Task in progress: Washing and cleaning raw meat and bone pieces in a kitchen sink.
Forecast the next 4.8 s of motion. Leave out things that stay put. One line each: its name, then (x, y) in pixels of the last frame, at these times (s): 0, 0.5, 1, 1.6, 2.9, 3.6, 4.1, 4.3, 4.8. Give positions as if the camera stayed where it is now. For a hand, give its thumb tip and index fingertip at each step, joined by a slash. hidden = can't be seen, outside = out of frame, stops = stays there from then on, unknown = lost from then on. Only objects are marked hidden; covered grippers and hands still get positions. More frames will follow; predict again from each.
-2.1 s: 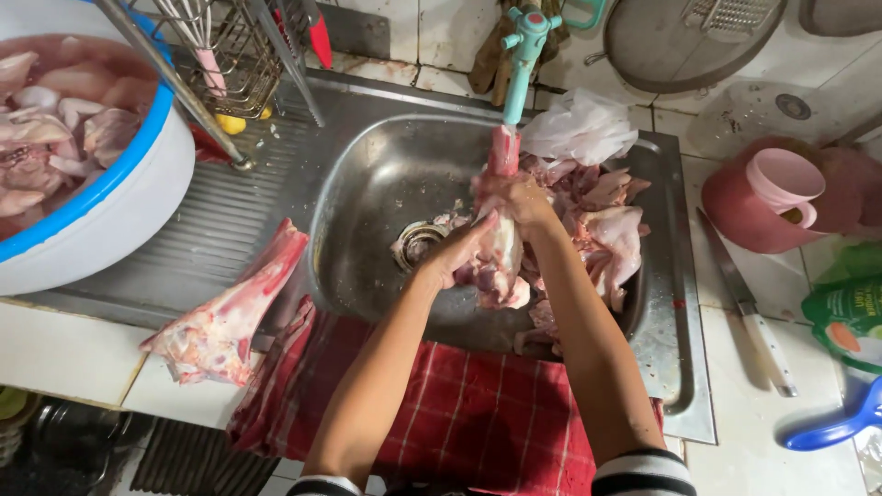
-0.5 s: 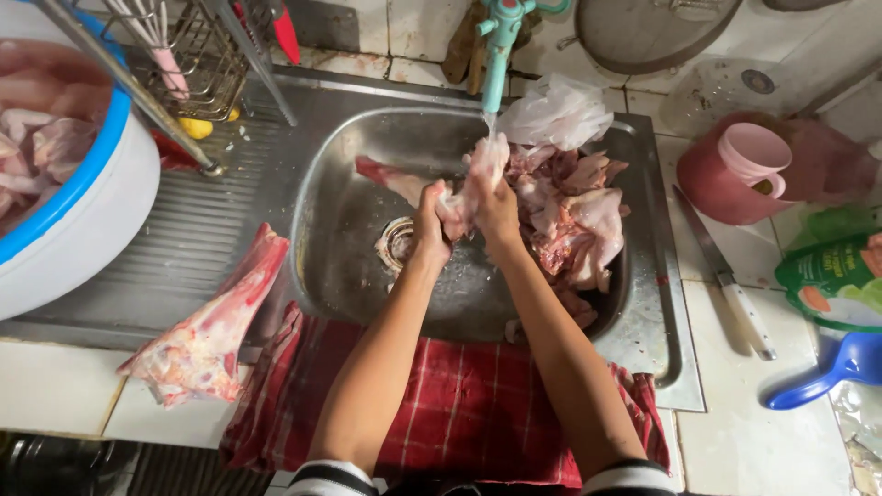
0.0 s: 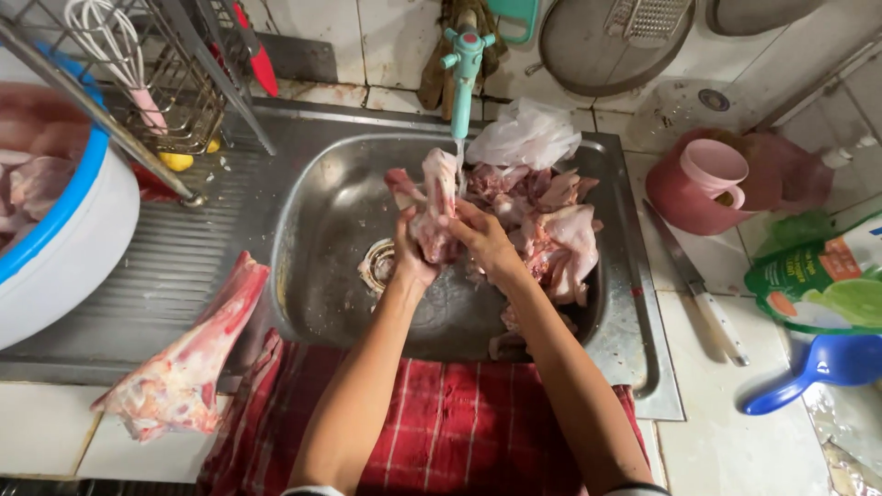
jointed raw leg bone with red shaft: (431, 214) (437, 210) (422, 208) (445, 207) (434, 199) (444, 190) (434, 192) (425, 193) (393, 201)
left hand: (411, 204)/(440, 210) (417, 194)/(450, 193) (405, 206)/(432, 198) (417, 198)/(461, 205) (439, 191)/(432, 178) (441, 180)/(438, 180) (433, 186)/(421, 173) (416, 184)/(405, 166) (359, 188)/(377, 174)
right hand: (441, 221)/(438, 201) (441, 193)/(440, 190) (444, 216)/(444, 203) (470, 211)/(467, 198) (505, 204)/(496, 208) (534, 177)/(527, 183) (465, 210)/(482, 198) (492, 191)/(491, 188) (432, 215)/(451, 180)

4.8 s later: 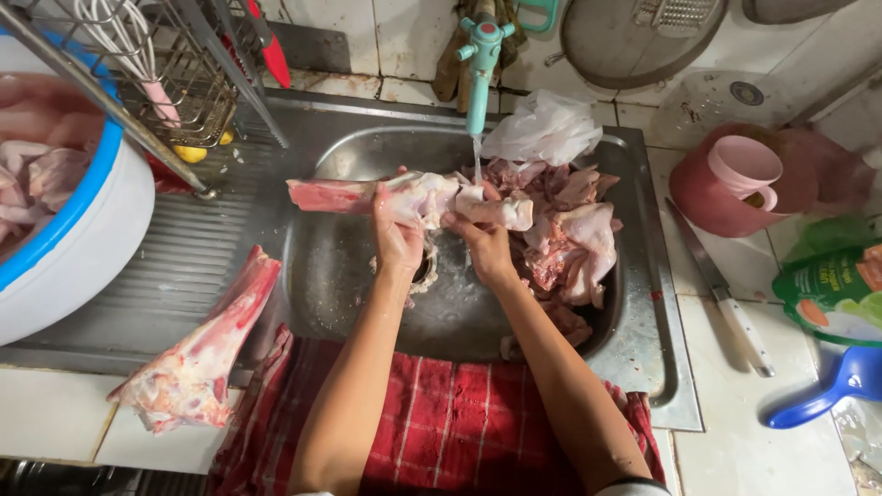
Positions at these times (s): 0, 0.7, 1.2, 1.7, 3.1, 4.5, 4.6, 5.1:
jointed raw leg bone with red shaft: (413, 200) (418, 191) (408, 198) (427, 217) (408, 214) (484, 212) (487, 210) (469, 231)
left hand: (381, 186)/(398, 173) (413, 186)/(422, 177) (388, 193)/(426, 183) (413, 194)/(453, 183) (385, 201)/(419, 182) (470, 195)/(471, 191) (471, 177)/(465, 175) (485, 197)/(486, 194)
right hand: (452, 215)/(472, 180) (499, 183)/(497, 168) (454, 195)/(456, 161) (482, 196)/(478, 186) (464, 186)/(460, 182) (524, 229)/(529, 204) (532, 233)/(531, 207) (455, 251)/(452, 241)

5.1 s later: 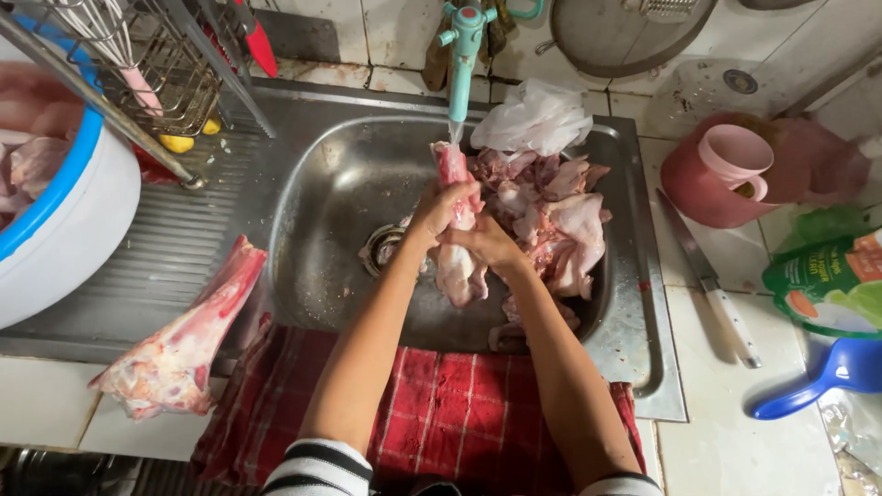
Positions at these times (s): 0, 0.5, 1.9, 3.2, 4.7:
jointed raw leg bone with red shaft: (458, 220) (453, 214) (505, 213) (499, 195) (505, 170)
left hand: (473, 186)/(474, 183) (473, 221)/(472, 210) (477, 166)/(476, 181) (456, 182)/(467, 170) (444, 156)/(433, 157)
right hand: (444, 240)/(441, 231) (435, 239)/(440, 228) (529, 181)/(528, 182) (535, 171)/(526, 169) (542, 146)/(528, 148)

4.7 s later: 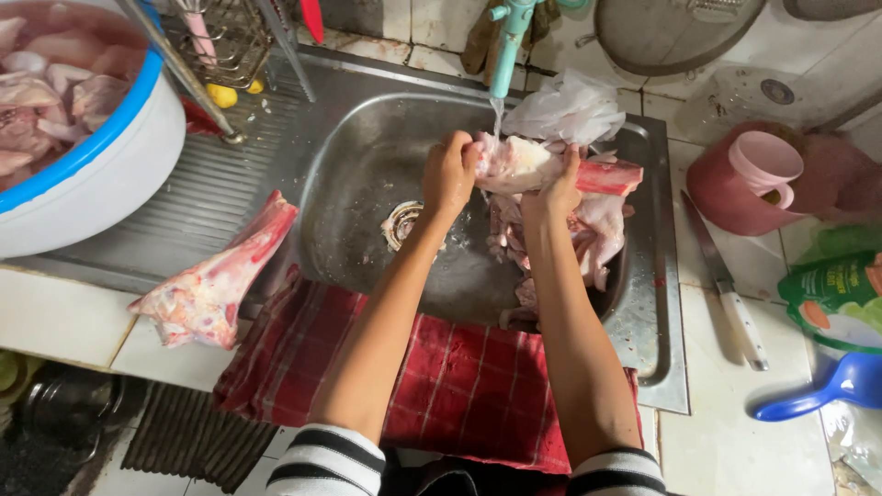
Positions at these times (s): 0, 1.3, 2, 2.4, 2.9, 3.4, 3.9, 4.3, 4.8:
jointed raw leg bone with red shaft: (537, 165) (469, 164) (520, 218) (475, 200) (334, 203) (271, 178) (276, 158) (380, 164) (408, 176)
raw bone with wide triangular end: (218, 281) (206, 297) (223, 287) (223, 287) (223, 287) (191, 335) (331, 248) (461, 243) (475, 260)
left hand: (479, 145)/(468, 145) (290, 257)/(263, 220) (505, 138)/(501, 151) (477, 193)/(486, 200) (308, 179)/(333, 171) (242, 136)/(275, 147) (249, 122)/(286, 126) (339, 138)/(382, 138) (379, 149)/(410, 155)
right hand: (577, 146)/(563, 146) (514, 129)/(479, 130) (523, 200)/(519, 171) (475, 161)/(463, 150) (455, 208)/(448, 183) (252, 321)/(228, 284) (368, 266)/(380, 236) (471, 220)/(462, 244) (484, 221)/(473, 247)

